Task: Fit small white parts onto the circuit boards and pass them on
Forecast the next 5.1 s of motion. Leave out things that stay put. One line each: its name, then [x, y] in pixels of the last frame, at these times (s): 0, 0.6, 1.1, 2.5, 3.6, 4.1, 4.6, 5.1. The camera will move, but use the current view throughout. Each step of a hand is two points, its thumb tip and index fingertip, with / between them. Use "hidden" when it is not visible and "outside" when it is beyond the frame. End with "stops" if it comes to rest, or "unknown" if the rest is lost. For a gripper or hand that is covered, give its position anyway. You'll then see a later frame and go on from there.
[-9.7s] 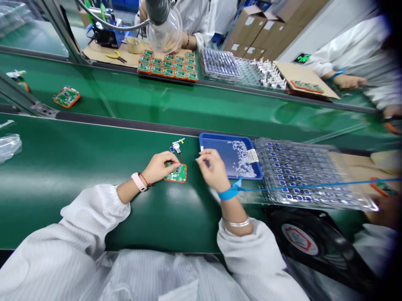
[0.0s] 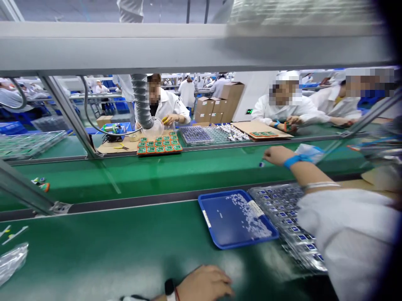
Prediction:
green circuit board in orange frame: hidden [173, 205] [173, 205] [173, 205] [176, 225] [179, 239] [177, 242] [178, 242]
left hand: outside/[234, 298] [214, 277]/[217, 266] [214, 277]/[217, 267] [204, 255]/[208, 248] [179, 236]/[175, 213] [180, 232]/[181, 227] [177, 230]/[179, 233] [178, 231]/[179, 236]

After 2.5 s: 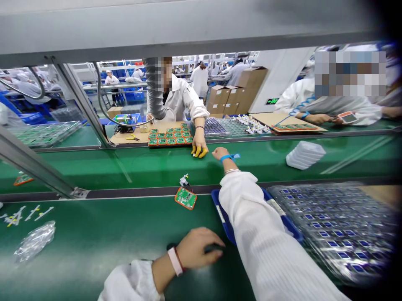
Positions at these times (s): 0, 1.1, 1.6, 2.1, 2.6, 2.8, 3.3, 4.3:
green circuit board in orange frame: [185, 198] [188, 217] [192, 231] stops
left hand: [219, 250]/[223, 243] [192, 228]/[187, 205] [194, 225]/[194, 220] [190, 222]/[191, 225] [190, 223]/[192, 228] [190, 224]/[191, 228] [190, 226]/[191, 223] [191, 226]/[190, 222]
right hand: [213, 153]/[214, 154] [235, 207]/[232, 208] [207, 212]/[206, 216] [194, 222]/[194, 226] [195, 224]/[195, 230] [196, 222]/[197, 229] [237, 211]/[237, 215] [239, 214]/[236, 217]

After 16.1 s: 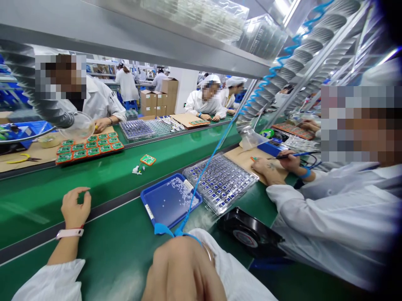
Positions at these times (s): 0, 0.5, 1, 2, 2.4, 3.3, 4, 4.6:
green circuit board in orange frame: [148, 160] [148, 160] [148, 160] [99, 172] [64, 204] outside stops
green circuit board in orange frame: hidden hidden [121, 206] [121, 206] [121, 206] [121, 206] [128, 249] [130, 250]
left hand: [88, 194]/[91, 190] [90, 192]/[92, 189] [104, 195]/[105, 189] [100, 163]/[102, 154] [67, 184]/[76, 173] [124, 217]/[118, 199] [128, 239]/[131, 238] [128, 237]/[130, 242]

